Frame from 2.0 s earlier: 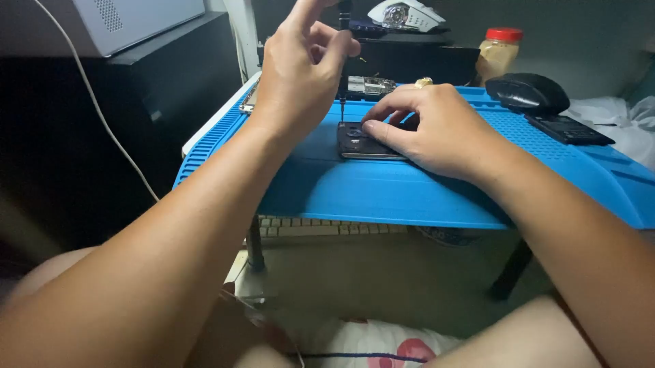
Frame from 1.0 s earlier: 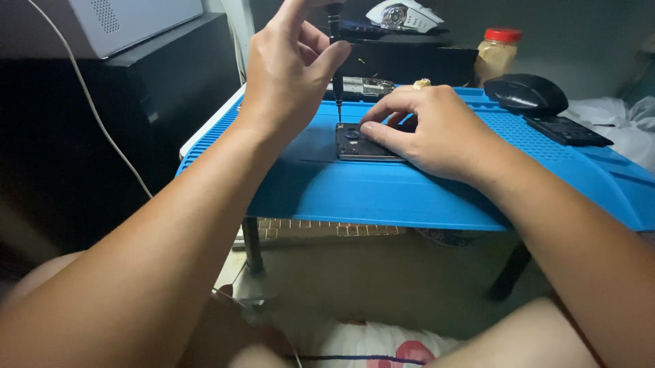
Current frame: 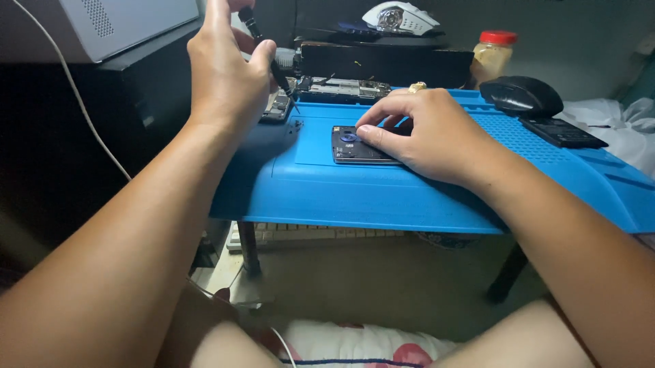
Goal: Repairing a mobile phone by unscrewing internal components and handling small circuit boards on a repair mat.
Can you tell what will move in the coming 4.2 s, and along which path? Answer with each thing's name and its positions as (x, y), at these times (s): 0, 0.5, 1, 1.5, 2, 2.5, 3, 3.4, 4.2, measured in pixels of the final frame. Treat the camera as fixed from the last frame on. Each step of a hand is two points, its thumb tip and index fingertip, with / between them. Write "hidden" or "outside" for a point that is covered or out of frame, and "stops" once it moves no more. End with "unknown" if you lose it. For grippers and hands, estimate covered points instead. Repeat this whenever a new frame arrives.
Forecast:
black precision screwdriver: (269, 59) (263, 71) (265, 72) (264, 69) (326, 67) (333, 74) (336, 72) (343, 66) (329, 58)
left hand: (272, 40)/(252, 3) (260, 51)/(245, 23) (265, 54)/(247, 25) (262, 52)/(245, 26) (318, 46)/(297, 20) (326, 53)/(306, 24) (329, 50)/(309, 20) (339, 47)/(325, 8) (326, 27)/(306, 25)
right hand: (361, 131)/(360, 134) (361, 132)/(359, 132) (361, 132)/(358, 132) (361, 130)/(358, 132) (365, 130)/(365, 122) (367, 125)/(373, 126) (369, 126)/(374, 129) (369, 126)/(377, 131) (365, 161)/(355, 120)

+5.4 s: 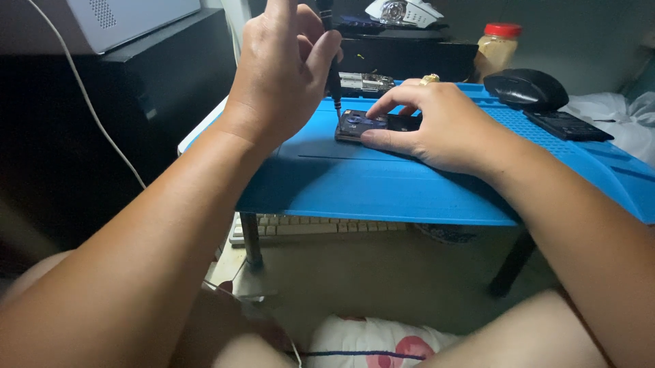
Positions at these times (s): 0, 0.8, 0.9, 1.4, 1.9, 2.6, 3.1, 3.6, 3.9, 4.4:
black precision screwdriver: (332, 61) (337, 59) (335, 59) (337, 60) (335, 60) (340, 59) (339, 59) (337, 58) (340, 58) (346, 58)
left hand: (337, 34)/(320, 25) (346, 35)/outside (352, 40)/outside (342, 34)/outside (347, 35)/outside (352, 38)/outside (351, 39)/outside (348, 36)/outside (351, 36)/outside (364, 36)/outside

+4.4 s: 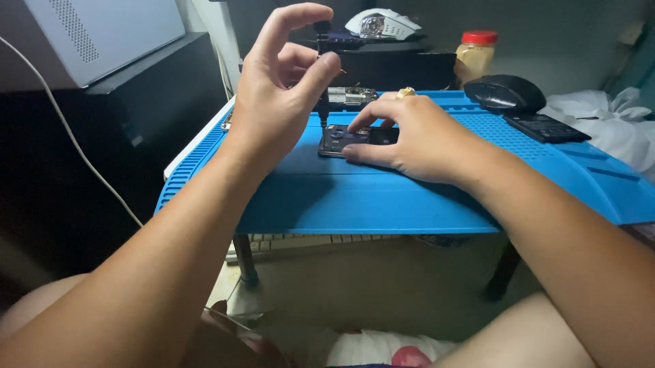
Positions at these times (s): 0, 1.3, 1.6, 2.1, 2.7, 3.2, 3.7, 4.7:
black precision screwdriver: (322, 80) (321, 86) (323, 84) (315, 80) (248, 67) (235, 78) (246, 95) (301, 87)
black smartphone with back cover removed: (385, 139) (376, 140) (381, 140) (395, 147) (465, 80) (404, 72) (421, 156) (393, 160)
left hand: (337, 59)/(329, 17) (325, 64)/(318, 19) (325, 72)/(325, 22) (319, 58)/(307, 44) (231, 37)/(243, 47) (228, 57)/(210, 44) (244, 75)/(222, 50) (289, 67)/(273, 48)
right hand: (345, 156)/(349, 134) (342, 154)/(347, 134) (350, 156)/(351, 135) (407, 163)/(397, 119) (487, 49)/(485, 53) (424, 51)/(418, 31) (384, 121)/(374, 115) (339, 129)/(346, 133)

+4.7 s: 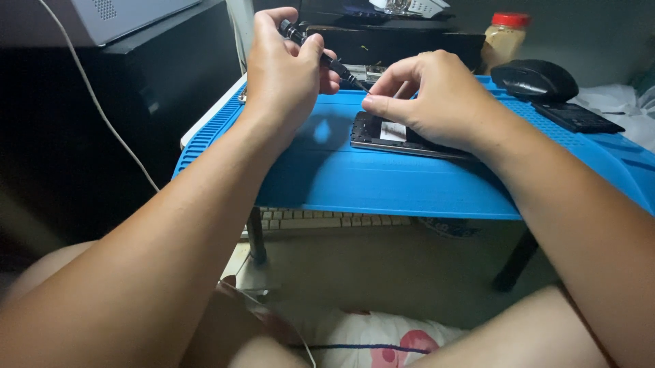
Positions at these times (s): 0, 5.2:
black precision screwdriver: (325, 59) (335, 20)
black smartphone with back cover removed: (418, 141) (432, 141)
left hand: (315, 36)/(299, 16) outside

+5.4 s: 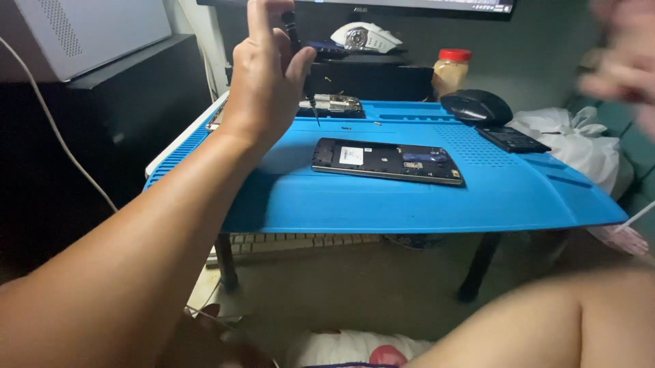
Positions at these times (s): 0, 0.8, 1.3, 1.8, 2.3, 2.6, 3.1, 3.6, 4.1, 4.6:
black precision screwdriver: (303, 67) (311, 89) (313, 89) (321, 87) (315, 87) (317, 88) (316, 87) (303, 85) (287, 90) (288, 91)
left hand: (309, 50)/(289, 3) (320, 67)/(301, 68) (318, 67)/(307, 65) (321, 62)/(316, 45) (321, 62)/(310, 52) (317, 63)/(313, 46) (323, 69)/(315, 48) (305, 64)/(291, 59) (292, 81)/(283, 36) (300, 90)/(290, 32)

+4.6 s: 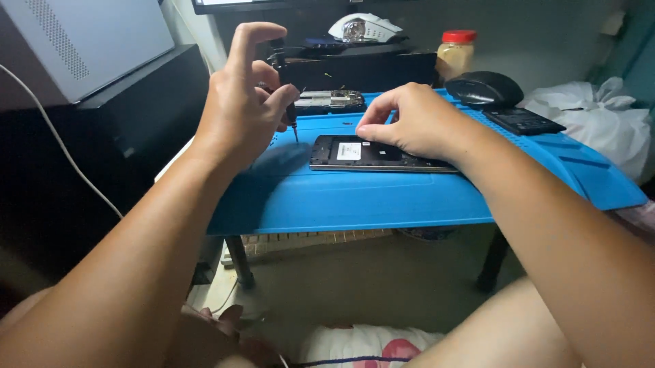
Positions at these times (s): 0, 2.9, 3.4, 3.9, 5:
black precision screwdriver: (286, 92) (243, 87) (232, 88) (234, 94) (232, 86)
left hand: (297, 90)/(282, 34) (249, 75)/(218, 30) (239, 86)/(211, 46) (241, 91)/(216, 50) (235, 71)/(213, 59)

